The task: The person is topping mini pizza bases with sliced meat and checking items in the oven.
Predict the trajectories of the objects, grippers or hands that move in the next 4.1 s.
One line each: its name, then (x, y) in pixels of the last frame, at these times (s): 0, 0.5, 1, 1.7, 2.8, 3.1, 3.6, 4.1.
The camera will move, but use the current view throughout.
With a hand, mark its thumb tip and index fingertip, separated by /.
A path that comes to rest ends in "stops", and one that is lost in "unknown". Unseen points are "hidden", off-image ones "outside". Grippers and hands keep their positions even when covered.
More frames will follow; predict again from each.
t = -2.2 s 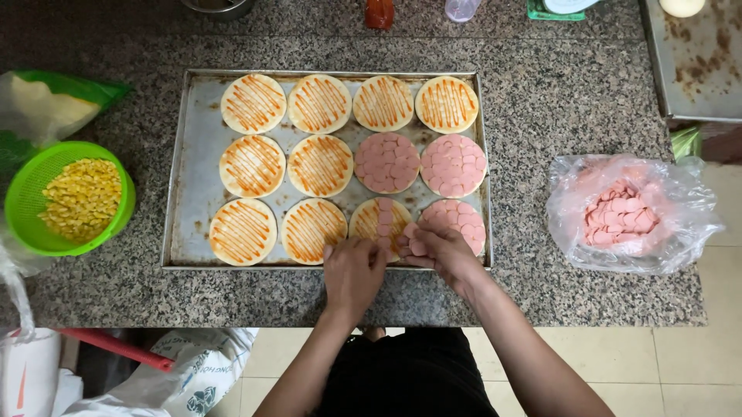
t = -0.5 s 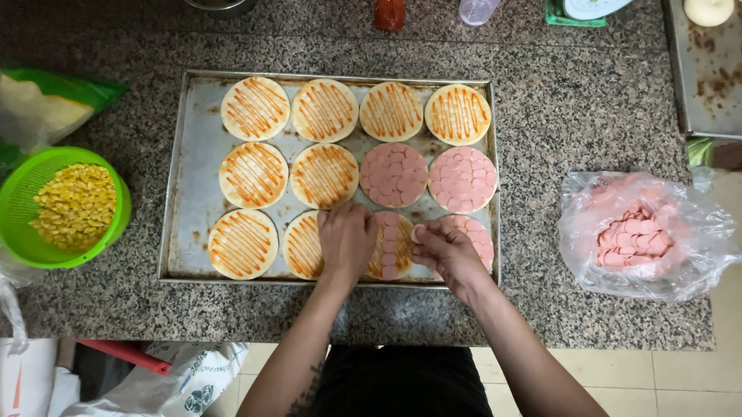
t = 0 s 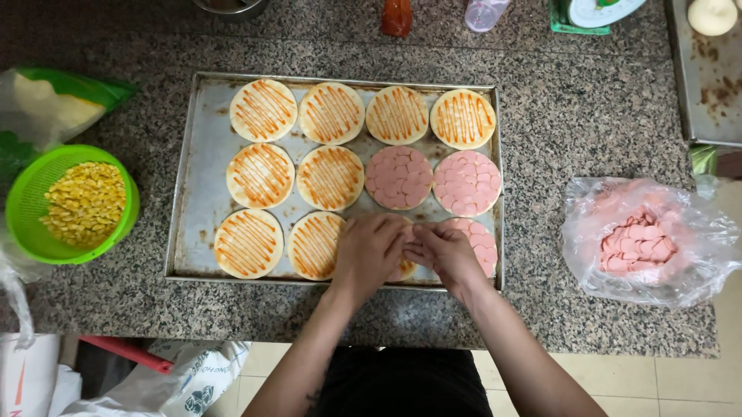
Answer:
handful of pink meat slices: (415, 240) (410, 247) (410, 239) (409, 239) (403, 243) (406, 245) (402, 246) (398, 249)
left hand: (406, 238)/(406, 225) (394, 245)/(394, 239) (371, 229)/(365, 230) (369, 228)/(357, 233) (367, 245)/(363, 245) (359, 239)/(355, 241) (364, 240)/(356, 244) (350, 246)/(344, 249)
right hand: (416, 228)/(412, 231) (405, 234)/(405, 238) (417, 229)/(413, 233) (417, 228)/(413, 232) (408, 235)/(407, 237) (408, 236)/(407, 238) (407, 238)/(404, 238) (406, 242)/(398, 244)

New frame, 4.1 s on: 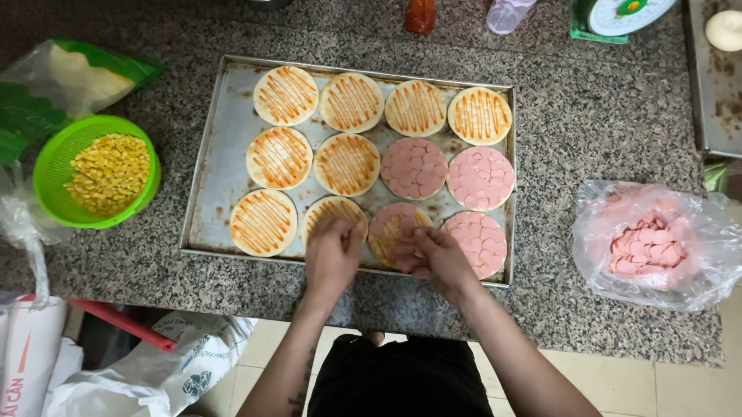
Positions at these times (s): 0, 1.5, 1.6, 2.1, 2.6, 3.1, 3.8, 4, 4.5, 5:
handful of pink meat slices: (408, 239) (405, 244) (411, 242) (422, 241) (416, 244) (424, 256) (422, 257) (420, 257) (425, 242) (424, 246)
left hand: (362, 230)/(356, 233) (394, 243)/(389, 243) (375, 240)/(370, 242) (383, 253)/(375, 255) (388, 247)/(379, 249) (405, 240)/(400, 241) (402, 242)/(401, 241) (410, 251)/(409, 247) (386, 255)/(383, 254) (389, 257)/(382, 262)
right hand: (416, 232)/(408, 234) (411, 243)/(406, 235) (415, 239)/(411, 232) (424, 236)/(424, 233) (424, 229)/(418, 237) (430, 224)/(405, 233) (416, 236)/(406, 236) (412, 234)/(409, 235) (428, 232)/(425, 229) (428, 236)/(424, 232)

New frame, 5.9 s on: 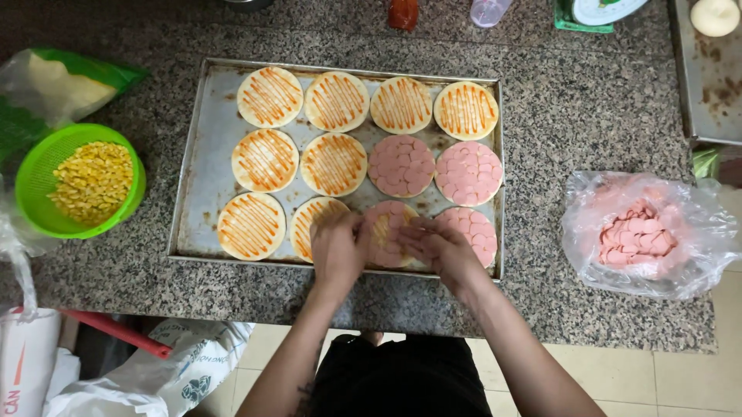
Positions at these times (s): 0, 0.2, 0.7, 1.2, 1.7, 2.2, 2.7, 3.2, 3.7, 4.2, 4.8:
handful of pink meat slices: (422, 240) (427, 238) (438, 240) (421, 240) (416, 239) (423, 241) (429, 240) (427, 240) (418, 237) (424, 237) (415, 237)
left hand: (372, 225)/(367, 226) (386, 224)/(384, 219) (382, 221)/(372, 223) (418, 238)/(412, 226) (414, 237)/(410, 236) (380, 225)/(373, 223) (384, 233)/(377, 233) (382, 231)/(373, 236) (419, 250)/(412, 245) (386, 248)/(381, 248) (384, 241)/(375, 242)
right hand: (422, 238)/(412, 220) (434, 229)/(420, 215) (448, 218)/(427, 222) (427, 224)/(412, 207) (421, 227)/(409, 211) (426, 229)/(417, 215) (434, 229)/(425, 216) (432, 228)/(421, 215) (420, 229)/(410, 218) (430, 226)/(427, 225) (415, 233)/(414, 229)

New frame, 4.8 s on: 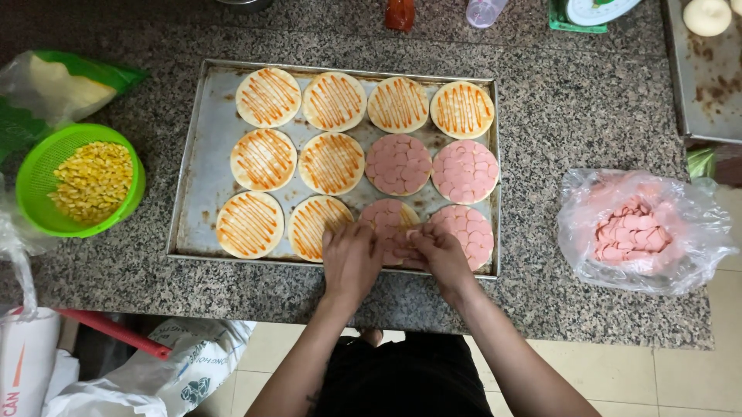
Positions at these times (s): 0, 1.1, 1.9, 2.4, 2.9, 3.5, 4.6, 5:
handful of pink meat slices: hidden hidden hidden (621, 230) (655, 226) (577, 218) (427, 234) (415, 238)
left hand: (382, 241)/(373, 242) (369, 226)/(362, 227) (422, 217)/(417, 218) (498, 235)/(495, 233) (526, 238)/(523, 236) (570, 222)/(569, 210) (371, 240)/(369, 239) (369, 238)/(363, 243)
right hand: (413, 233)/(411, 229) (429, 226)/(423, 224) (603, 233)/(598, 231) (597, 246)/(604, 227) (658, 224)/(651, 221) (599, 202)/(581, 203) (430, 218)/(431, 224) (423, 225)/(416, 226)

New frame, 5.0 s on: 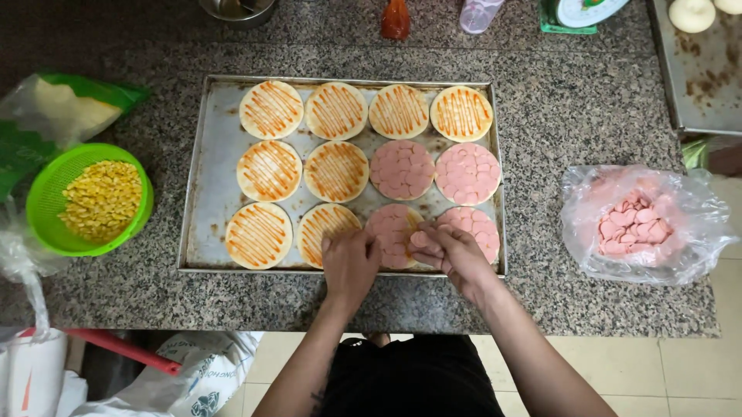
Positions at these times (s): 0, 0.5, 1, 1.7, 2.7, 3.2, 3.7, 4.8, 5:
handful of pink meat slices: (422, 240) (424, 241) (432, 239) (441, 234) (466, 230) (457, 230) (447, 238) (467, 233) (465, 234)
left hand: (376, 242)/(371, 247) (419, 240)/(414, 235) (431, 234)/(428, 227) (443, 232)/(441, 224) (409, 214)/(403, 214) (411, 211)/(402, 211) (445, 228)/(448, 219) (417, 225)/(409, 228) (417, 224)/(406, 226)
right hand: (429, 226)/(422, 228) (424, 224)/(415, 226) (434, 221)/(424, 220) (445, 217)/(432, 215) (464, 224)/(456, 227) (465, 214)/(456, 221) (451, 227)/(446, 235) (469, 223)/(465, 230) (469, 224)/(465, 231)

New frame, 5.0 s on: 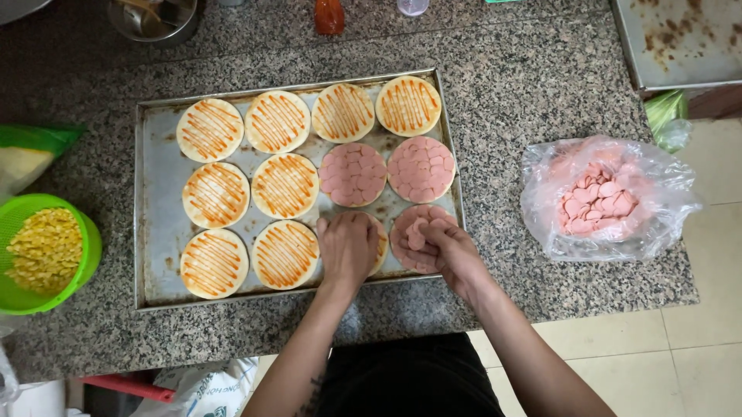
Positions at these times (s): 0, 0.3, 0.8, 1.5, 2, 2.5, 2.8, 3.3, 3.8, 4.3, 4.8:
handful of pink meat slices: (420, 234) (413, 235) (415, 245) (421, 233) (410, 240) (411, 243) (415, 242) (409, 247) stops
left hand: (375, 227)/(366, 230) (402, 227)/(399, 221) (412, 244)/(405, 240) (380, 236)/(375, 239) (391, 234)/(380, 235) (375, 243)/(367, 241) (379, 253)/(375, 254) (375, 251)/(367, 251) (390, 248)/(382, 246) (360, 254)/(357, 253) (371, 263)/(361, 265)
right hand: (422, 224)/(420, 231) (424, 215)/(414, 224) (411, 221)/(415, 234) (418, 230)/(424, 234) (407, 238)/(418, 241) (411, 245)/(416, 244) (414, 242)/(425, 244) (406, 242)/(415, 249) (404, 239)/(412, 250) (401, 238)/(412, 249) (401, 246)/(408, 249)

